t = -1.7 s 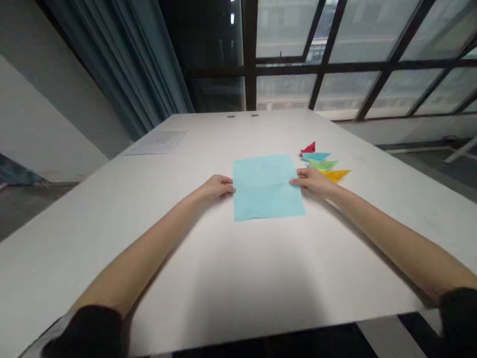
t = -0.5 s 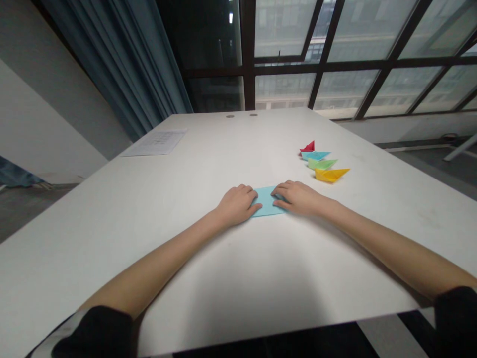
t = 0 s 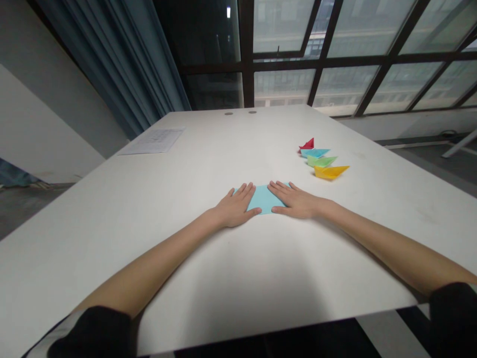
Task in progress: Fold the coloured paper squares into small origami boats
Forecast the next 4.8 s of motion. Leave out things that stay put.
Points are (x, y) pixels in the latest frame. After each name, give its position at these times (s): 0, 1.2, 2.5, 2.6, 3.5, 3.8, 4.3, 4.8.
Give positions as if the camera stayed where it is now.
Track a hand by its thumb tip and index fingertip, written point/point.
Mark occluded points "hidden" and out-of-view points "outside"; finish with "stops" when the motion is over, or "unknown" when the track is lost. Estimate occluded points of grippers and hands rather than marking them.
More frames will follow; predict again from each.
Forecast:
left hand: (261, 210)/(256, 188) (247, 194)/(251, 192) (231, 200)/(234, 187) (229, 200)/(234, 187) (220, 192)/(228, 194) (227, 190)/(235, 193) (265, 214)/(259, 187) (250, 213)/(241, 184)
right hand: (272, 211)/(267, 187) (279, 192)/(274, 194) (288, 192)/(299, 191) (289, 192)/(298, 191) (299, 190)/(290, 191) (289, 187)/(282, 188) (266, 215)/(260, 188) (281, 215)/(273, 186)

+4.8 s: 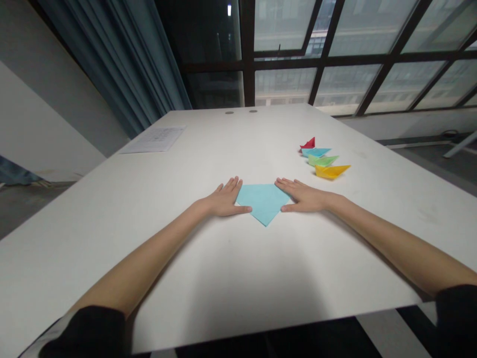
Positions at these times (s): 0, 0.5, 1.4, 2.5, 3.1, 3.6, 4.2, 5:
light blue paper square: (264, 201) (262, 204) (271, 194) (262, 195) (263, 190) (265, 195) (265, 201) (261, 202)
left hand: (251, 210)/(242, 181) (251, 205)/(245, 181) (257, 212)/(260, 202) (236, 192)/(233, 180) (229, 188)/(231, 184) (225, 189)/(230, 190) (252, 190)/(254, 183) (244, 201)/(235, 179)
right hand: (283, 212)/(274, 184) (278, 203)/(274, 204) (291, 175)/(287, 161) (287, 187)/(283, 173) (291, 184)/(290, 181) (294, 182)/(290, 181) (280, 189)/(271, 184) (285, 213)/(275, 185)

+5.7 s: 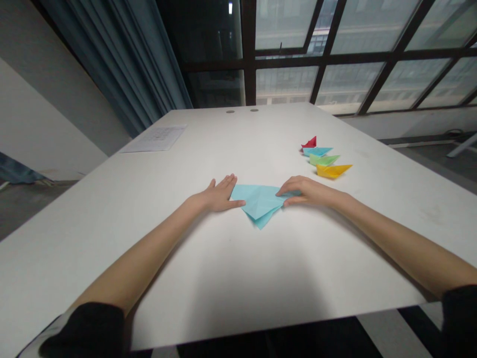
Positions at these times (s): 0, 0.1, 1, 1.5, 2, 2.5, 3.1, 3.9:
light blue paper square: (260, 202) (259, 203) (268, 194) (269, 187) (270, 177) (265, 175) (265, 178) (275, 189)
right hand: (284, 206)/(276, 198) (284, 206)/(276, 199) (291, 175)/(292, 182) (291, 173)/(293, 174) (293, 170)/(295, 167) (289, 175)/(285, 169) (286, 175)/(283, 168) (283, 171)/(282, 171)

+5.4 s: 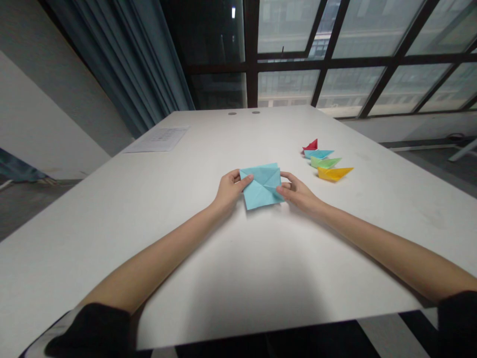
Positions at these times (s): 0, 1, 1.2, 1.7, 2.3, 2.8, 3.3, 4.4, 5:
light blue paper square: (262, 186) (272, 203) (268, 197) (266, 196) stops
left hand: (257, 176)/(253, 176) (264, 212)/(269, 206) (265, 207)/(266, 200) (251, 196)/(254, 196) (249, 194)/(251, 190) (245, 197)/(253, 198) (259, 200)/(262, 200) (248, 194)/(253, 194) (249, 198)/(256, 199)
right hand: (276, 187)/(275, 176) (277, 190)/(272, 179) (275, 195)/(270, 194) (279, 195)/(273, 194) (280, 194)/(278, 183) (291, 194)/(278, 194) (273, 200)/(269, 197) (276, 200)/(272, 192) (276, 201)/(267, 198)

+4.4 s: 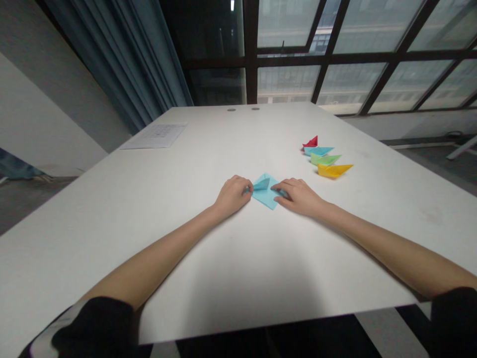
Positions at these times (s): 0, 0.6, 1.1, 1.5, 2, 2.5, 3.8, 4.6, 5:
light blue paper square: (267, 190) (266, 190) (267, 190) (267, 186) (268, 174) (271, 167) (267, 191) stops
left hand: (247, 192)/(252, 192) (249, 197)/(256, 197) (251, 187)/(248, 188) (254, 187)/(251, 186) (258, 186)/(250, 175) (257, 186)/(251, 174) (251, 192)/(251, 186) (246, 194)/(257, 193) (256, 194)/(260, 194)
right hand: (276, 198)/(272, 190) (276, 200)/(266, 196) (282, 204)/(270, 206) (275, 206)/(271, 204) (274, 188)/(286, 165) (282, 179)/(291, 164) (280, 191)/(277, 182) (292, 191)/(279, 191) (276, 197)/(270, 193)

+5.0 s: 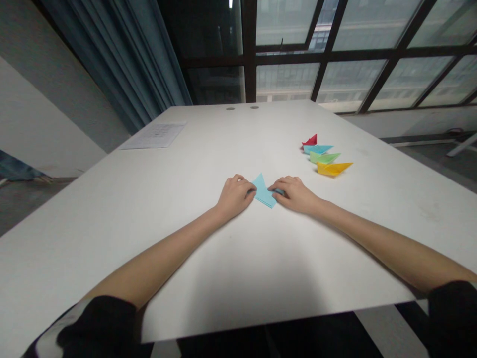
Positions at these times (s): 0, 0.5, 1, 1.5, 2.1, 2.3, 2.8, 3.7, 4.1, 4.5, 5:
light blue paper square: (265, 192) (263, 191) (266, 196) (265, 196) (267, 191) (268, 182) (269, 185) (266, 187) (266, 191) (267, 191) (270, 183)
left hand: (254, 193)/(258, 192) (249, 189)/(251, 185) (248, 195)/(257, 194) (254, 191)/(256, 190) (260, 192)/(260, 190) (265, 191)/(261, 186) (266, 193)/(271, 192) (258, 191)/(258, 180) (259, 190)/(257, 178) (258, 188)/(260, 181) (259, 184)/(263, 183)
right hand: (275, 195)/(269, 191) (274, 195)/(268, 191) (274, 196)/(268, 189) (279, 200)/(269, 205) (274, 202)/(268, 202) (274, 192)/(267, 192) (271, 187)/(273, 182) (274, 188)/(269, 179) (273, 188)/(267, 183) (276, 185)/(269, 180) (282, 173)/(276, 180)

